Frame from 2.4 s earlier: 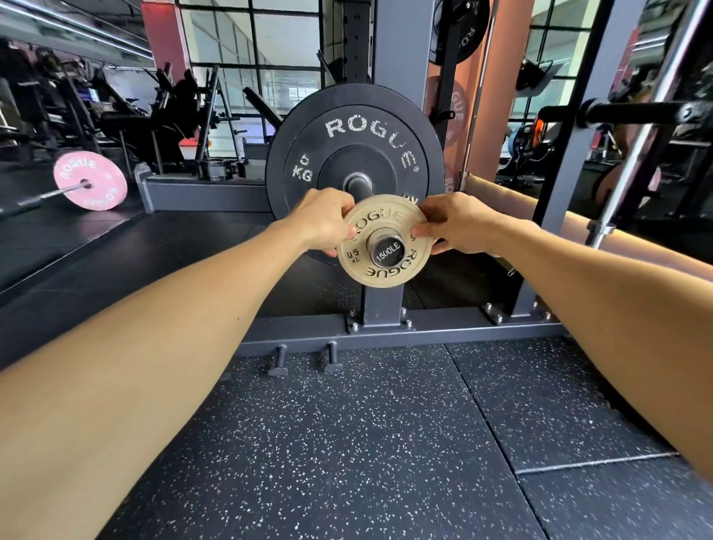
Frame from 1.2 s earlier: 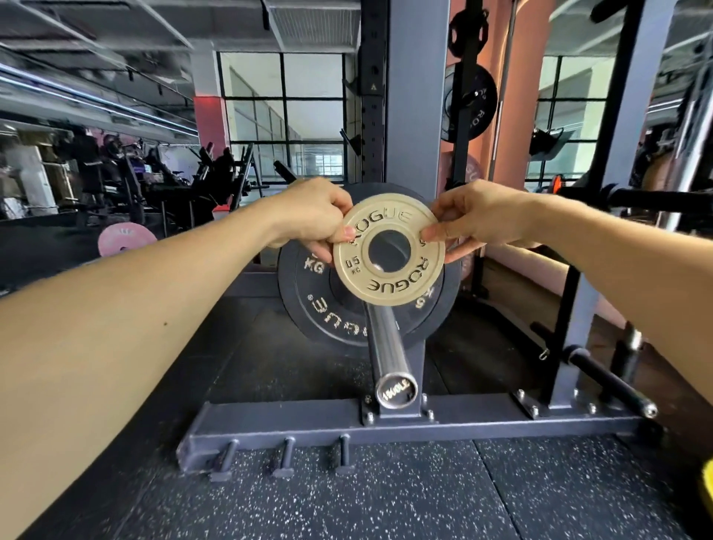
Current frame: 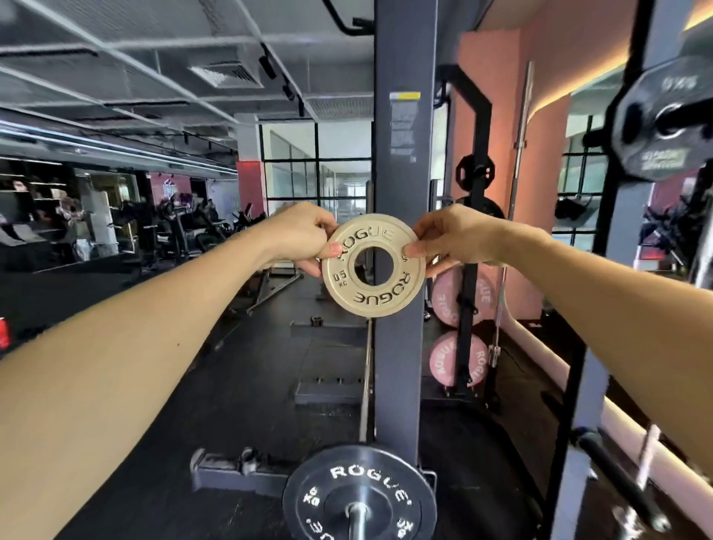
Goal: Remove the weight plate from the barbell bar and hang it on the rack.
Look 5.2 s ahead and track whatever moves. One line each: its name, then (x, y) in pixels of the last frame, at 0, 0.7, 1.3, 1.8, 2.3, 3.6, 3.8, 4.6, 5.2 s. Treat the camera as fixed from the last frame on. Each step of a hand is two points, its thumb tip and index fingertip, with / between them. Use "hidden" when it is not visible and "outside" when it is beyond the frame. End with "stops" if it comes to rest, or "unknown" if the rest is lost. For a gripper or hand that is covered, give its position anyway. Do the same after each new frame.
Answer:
small cream Rogue 0.5 kg plate: (373, 265) (541, 227) outside outside outside (707, 123) (707, 123) hidden hidden
left hand: (339, 248)/(344, 243) (520, 205)/(520, 202) outside outside (701, 94)/(708, 91) (646, 232)/(628, 214) (618, 249)/(592, 230) (336, 298)/(314, 264) (335, 312)/(318, 278)
right hand: (406, 254)/(406, 248) (603, 214)/(595, 213) outside outside outside (709, 229)/(694, 220) (685, 251)/(666, 236) (426, 291)/(429, 259) (391, 309)/(404, 281)

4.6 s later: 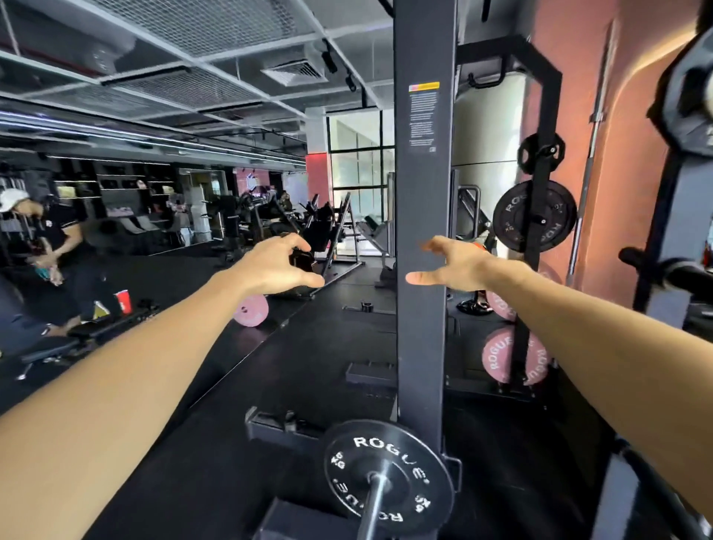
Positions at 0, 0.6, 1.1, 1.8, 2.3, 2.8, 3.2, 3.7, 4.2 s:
black Rogue 5 kg bumper plate: (385, 477) (385, 477) (385, 477) (385, 477) (375, 483) outside outside outside outside
left hand: (322, 280)/(310, 249) (344, 294)/(335, 263) (351, 365)/(342, 331) (351, 469)/(336, 417) (350, 470)/(334, 433) (321, 538)/(304, 490) outside outside outside/(252, 484)
right hand: (405, 277)/(423, 247) (398, 294)/(418, 268) (404, 375)/(427, 340) (401, 486)/(439, 442) (408, 484)/(435, 464) outside/(425, 532) outside outside outside

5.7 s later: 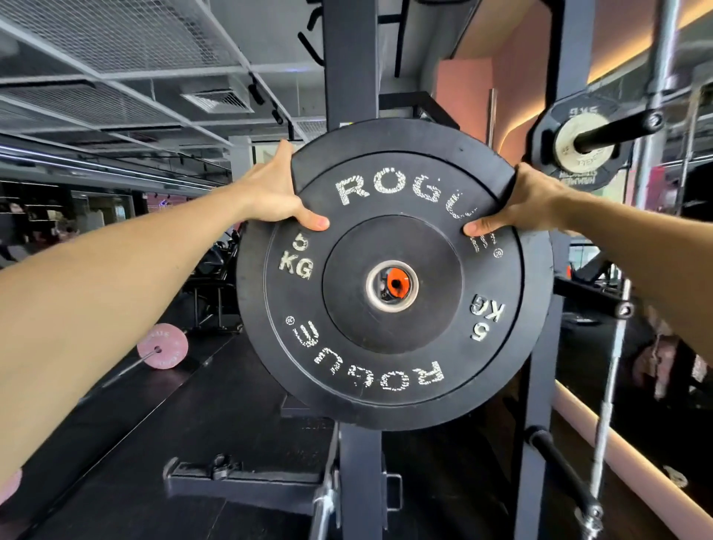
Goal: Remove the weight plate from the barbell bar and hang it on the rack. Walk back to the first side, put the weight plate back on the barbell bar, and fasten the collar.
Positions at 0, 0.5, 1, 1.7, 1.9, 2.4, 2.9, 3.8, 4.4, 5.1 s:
black Rogue 5 kg bumper plate: (393, 278) (712, 276) outside (649, 298) (628, 295) (589, 282) (571, 277) (583, 304) hidden hidden
left hand: (342, 229)/(306, 170) (616, 224)/(555, 167) (658, 241)/(598, 196) (587, 272)/(548, 237) (573, 274)/(534, 235) (541, 266)/(513, 235) (524, 261)/(497, 236) (603, 473)/(562, 448) outside outside
right hand: (475, 232)/(493, 194) outside outside (690, 269)/(692, 235) (669, 271)/(674, 237) (623, 262)/(638, 235) (603, 259)/(615, 233) (689, 487)/(680, 467) outside outside

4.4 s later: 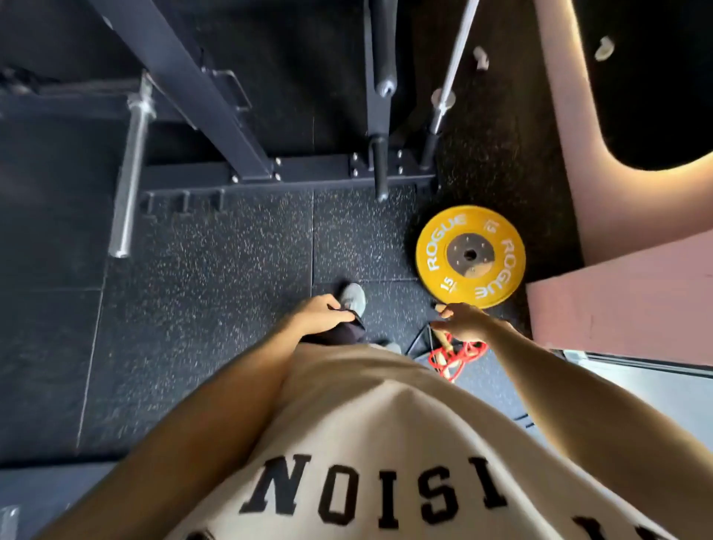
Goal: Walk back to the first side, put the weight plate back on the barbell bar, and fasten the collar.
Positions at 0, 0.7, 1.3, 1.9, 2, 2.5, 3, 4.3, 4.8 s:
left hand: (353, 321)/(340, 316) (209, 421)/(210, 427) (33, 461)/(50, 466) outside outside outside outside outside outside
right hand: (429, 327)/(443, 321) (273, 350)/(286, 332) (60, 385)/(83, 366) outside outside outside outside outside outside

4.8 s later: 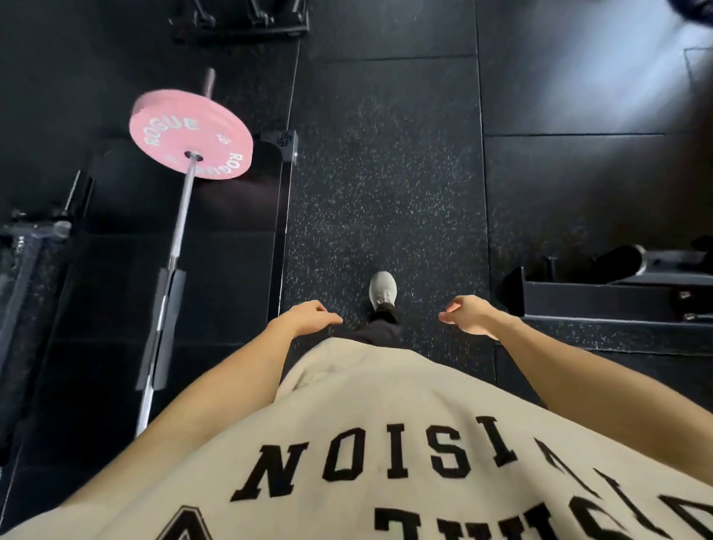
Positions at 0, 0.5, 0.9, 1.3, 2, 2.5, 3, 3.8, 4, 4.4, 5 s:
left hand: (345, 312)/(329, 311) (410, 110)/(395, 117) outside/(461, 11) outside outside outside outside outside outside outside unknown
right hand: (440, 307)/(448, 305) (489, 136)/(498, 144) (549, 33)/(555, 49) outside outside outside outside outside outside outside unknown

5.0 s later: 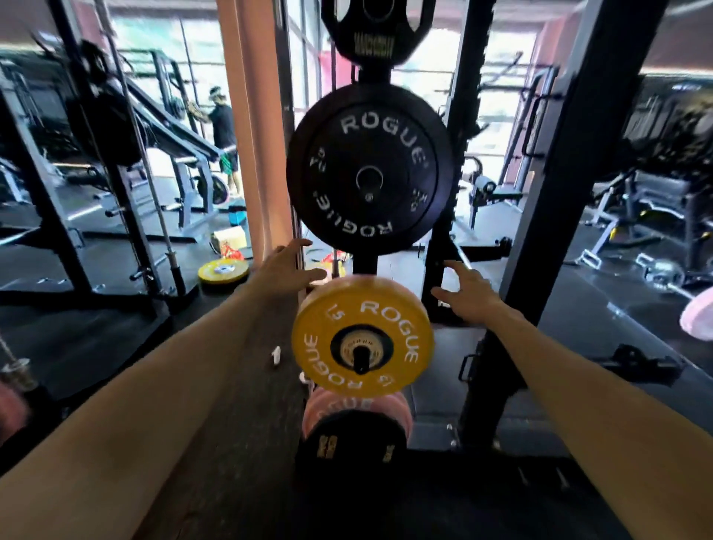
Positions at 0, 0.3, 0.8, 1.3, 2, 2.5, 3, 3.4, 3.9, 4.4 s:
black Rogue 5 kg bumper plate: (370, 170) (370, 170) (370, 170) (369, 177) (370, 178) (373, 197) (441, 205) (589, 249) outside outside
left hand: (327, 269)/(310, 241) (337, 185)/(319, 159) (335, 144)/(307, 107) (343, 148)/(313, 124) (338, 148)/(311, 123) (331, 155)/(311, 133) (404, 137)/(353, 107) (569, 161)/(469, 115) outside outside
right hand: (433, 285)/(447, 259) (441, 204)/(456, 177) (420, 139)/(453, 117) (405, 150)/(434, 131) (410, 151)/(438, 137) (424, 162)/(438, 147) (520, 154)/(518, 130) outside/(684, 154) outside outside

